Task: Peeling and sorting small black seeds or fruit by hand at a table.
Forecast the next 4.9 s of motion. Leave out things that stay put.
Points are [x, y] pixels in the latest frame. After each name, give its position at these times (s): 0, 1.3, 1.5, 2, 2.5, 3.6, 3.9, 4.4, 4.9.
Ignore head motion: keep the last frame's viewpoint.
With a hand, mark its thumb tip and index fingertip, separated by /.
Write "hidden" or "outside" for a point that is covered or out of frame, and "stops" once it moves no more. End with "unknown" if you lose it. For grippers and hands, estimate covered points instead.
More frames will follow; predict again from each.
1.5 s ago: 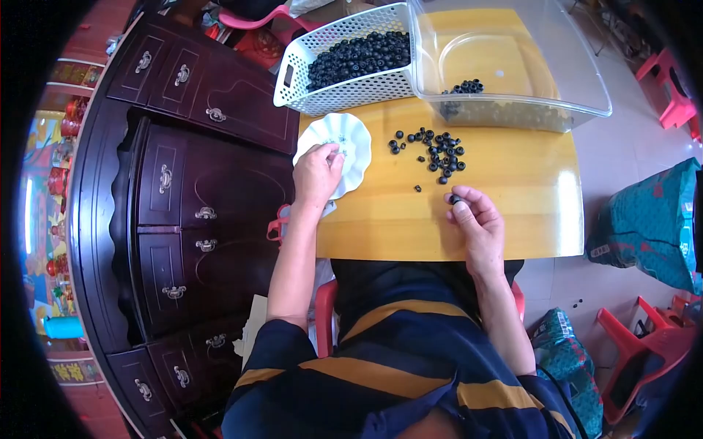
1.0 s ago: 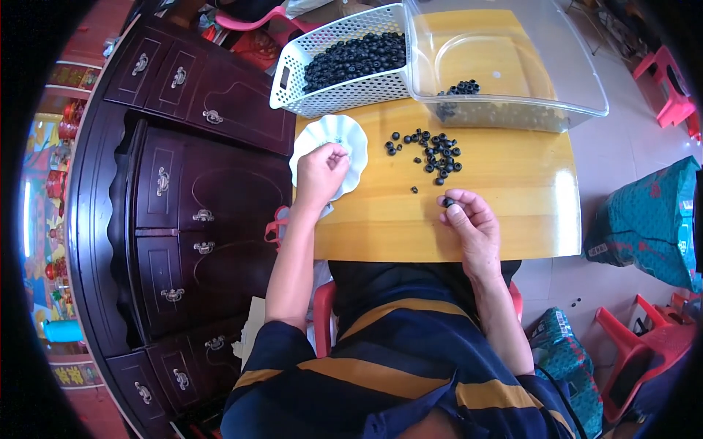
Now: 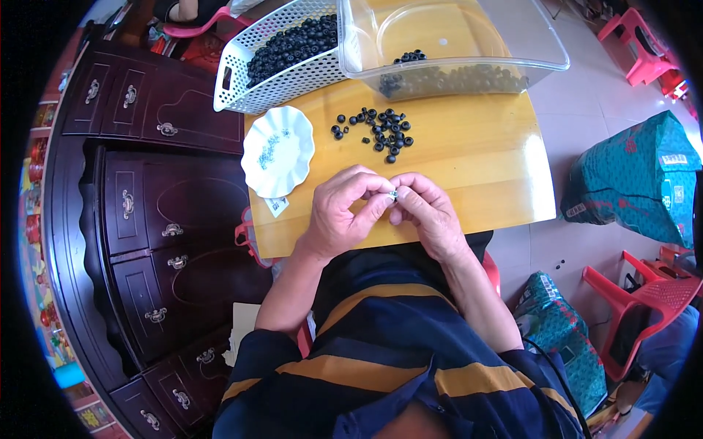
left hand: [390, 197]/[388, 190] [385, 201]/[388, 193] [381, 197]/[380, 192] [386, 198]/[385, 191] [383, 191]/[378, 194] [357, 187]/[353, 187] [286, 162]/[284, 159] [363, 207]/[366, 193] [373, 198]/[371, 193]
right hand: [402, 189]/[388, 188] [392, 193]/[386, 198] [391, 195]/[393, 192] [399, 195]/[395, 196] [398, 199]/[400, 191] [396, 193]/[393, 191] [397, 194]/[392, 195] [391, 201]/[384, 206] [395, 196]/[390, 191]

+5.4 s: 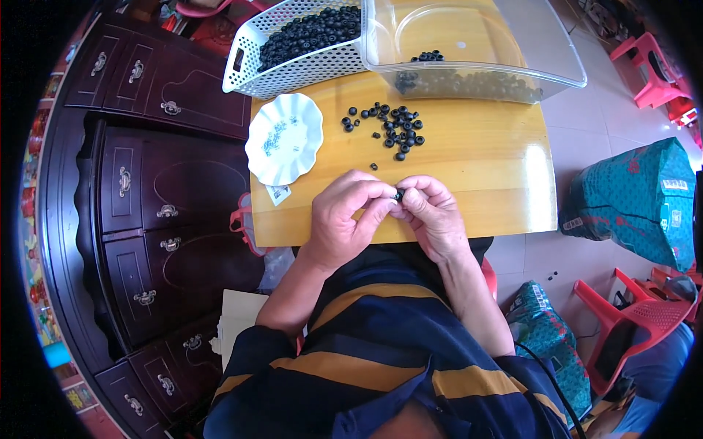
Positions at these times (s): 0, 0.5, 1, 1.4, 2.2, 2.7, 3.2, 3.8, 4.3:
round black plastic cap: [400, 195] [396, 194] [397, 194] [391, 205] [403, 186] [399, 189] [400, 189] [393, 214] [391, 214]
small black plastic plug: [373, 166] [373, 166] [373, 166] [373, 166] [374, 173] [380, 184] [396, 190] hidden hidden
left hand: [390, 199]/[390, 193] [385, 197]/[386, 192] [386, 195]/[385, 190] [384, 210]/[383, 192] [370, 177]/[369, 173] [376, 189]/[377, 182] [391, 193]/[395, 180] [392, 233]/[399, 207] [395, 226]/[393, 212]
right hand: [411, 192]/[402, 184] [408, 191]/[399, 182] [407, 190]/[400, 182] [401, 199]/[395, 192] [417, 184]/[410, 177] [411, 186]/[405, 179] [410, 188]/[405, 180] [401, 208]/[406, 194] [400, 210]/[409, 199]

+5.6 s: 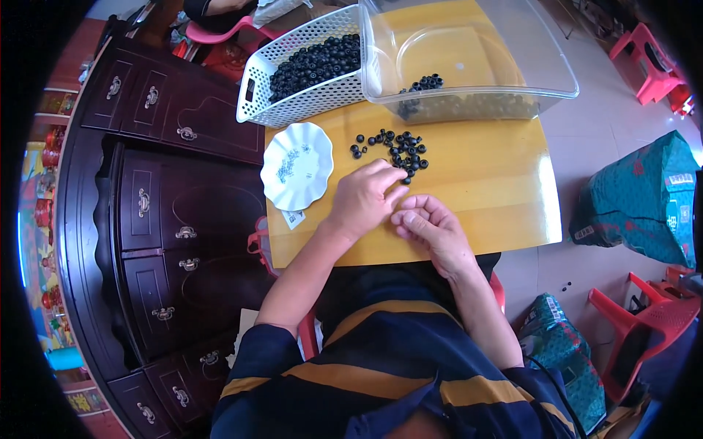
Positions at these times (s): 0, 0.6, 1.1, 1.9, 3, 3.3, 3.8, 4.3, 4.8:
round black plastic cap: [405, 180] [407, 207] [416, 206] [415, 206] [409, 213] [411, 209] [413, 205] [411, 207] [409, 211]
small black plastic plug: [383, 161] [383, 161] [383, 161] [383, 161] [383, 161] [384, 162] [393, 197] [407, 208] [406, 212]
left hand: [401, 186]/[404, 175] [402, 211]/[403, 204] [310, 181]/[306, 166] [317, 171]/[318, 162] [374, 177]/[373, 162] [380, 167]/[381, 158] [386, 199]/[386, 193] [402, 211]/[402, 204] [402, 216]/[401, 210]
right hand: [409, 212]/[405, 205] [415, 208]/[411, 202] [426, 200]/[414, 196] [424, 199]/[414, 199] [419, 208]/[407, 202] [420, 205]/[409, 200] [423, 202]/[412, 196] [421, 203]/[410, 198] [420, 207]/[410, 201]

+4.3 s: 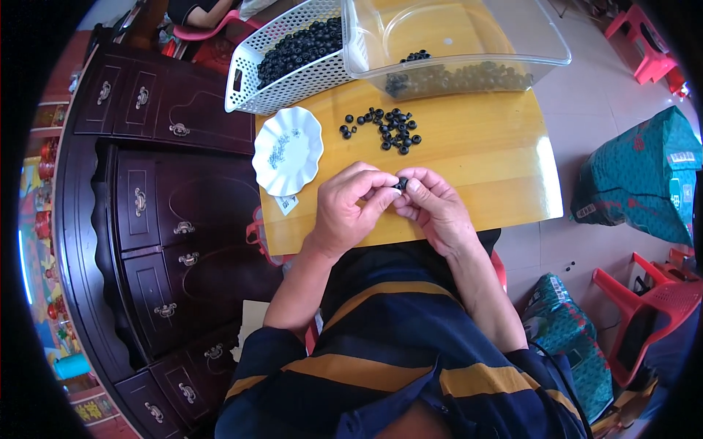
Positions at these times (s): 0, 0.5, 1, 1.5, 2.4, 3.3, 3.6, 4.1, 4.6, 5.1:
round black plastic cap: [402, 183] [400, 188] [392, 211] [391, 214] hidden hidden hidden hidden hidden hidden
round black plastic cap: [386, 145] [386, 145] [386, 145] [386, 145] [386, 145] hidden hidden [338, 189] [368, 191] [402, 193]
left hand: [393, 188]/[392, 181] [393, 194]/[391, 187] [394, 227]/[397, 200] [397, 228]/[395, 211] [277, 74]/[271, 59] [371, 171]/[369, 164] [369, 176]/[367, 166] [347, 193]/[340, 179] [392, 207]/[393, 190] [280, 163]/[280, 153]
right hand: [413, 180]/[401, 175] [412, 184]/[402, 178] [399, 206]/[398, 189] [395, 211]/[404, 195] [389, 205]/[391, 196] [398, 194]/[396, 191] [397, 194]/[394, 193] [395, 193]/[392, 191] [400, 191]/[390, 191] [411, 180]/[400, 188]

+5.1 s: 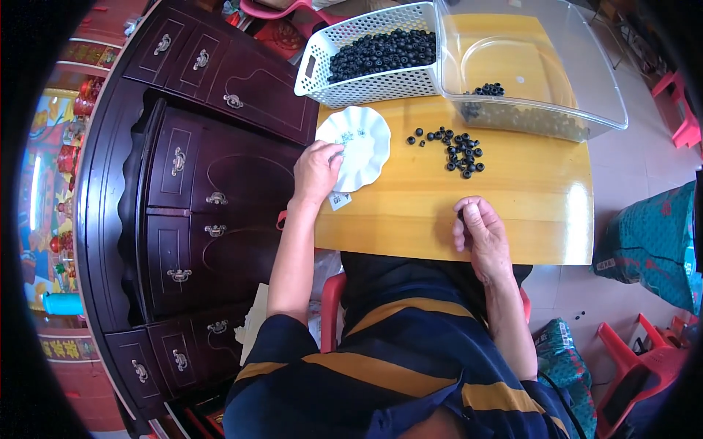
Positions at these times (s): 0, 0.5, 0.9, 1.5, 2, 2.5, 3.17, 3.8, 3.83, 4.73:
small metal spring: hidden hidden hidden [444, 200] [447, 206] [450, 212] [462, 207] hidden hidden [456, 203]
left hand: [339, 157]/[341, 147] [344, 155]/[342, 152] [347, 148]/[349, 147] [439, 201]/[440, 190] [443, 216]/[465, 197] [446, 216]/[443, 211] [439, 172]/[434, 170] [402, 189]/[404, 176] [413, 199]/[417, 187] [448, 204]/[449, 199]
right hand: [471, 204]/[457, 209] [464, 209]/[457, 203] [465, 208]/[458, 202] [459, 208]/[450, 203] [454, 212]/[450, 211] [456, 212]/[453, 216] [467, 205]/[463, 210] [461, 210]/[454, 217] [460, 212]/[452, 219] [477, 205]/[462, 196]

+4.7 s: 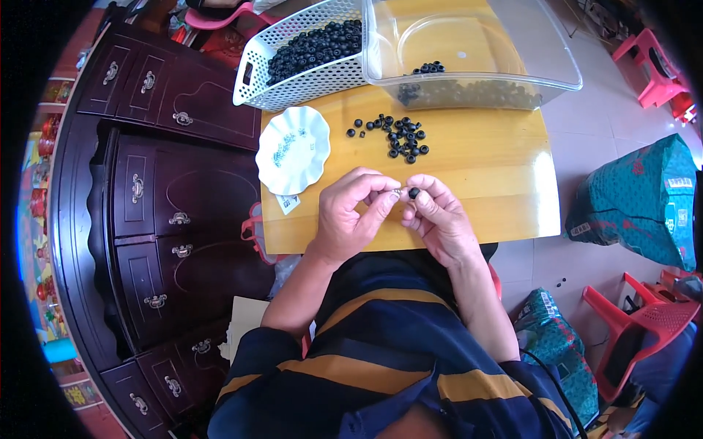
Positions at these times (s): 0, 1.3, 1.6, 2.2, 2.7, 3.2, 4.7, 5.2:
round black plastic cap: [414, 193] [404, 205] [403, 204] [409, 196] stops
small black plastic plug: [361, 134] [361, 134] [363, 133] [384, 176] [401, 196] hidden hidden hidden
left hand: [391, 194]/[391, 188] [359, 143]/[354, 136] [363, 136]/[358, 132] [382, 180]/[379, 175] [394, 197]/[397, 189] [396, 202]/[395, 194] stops
right hand: [424, 190]/[408, 182] [412, 203]/[406, 197] [409, 204]/[405, 197] [416, 195]/[411, 187] stops

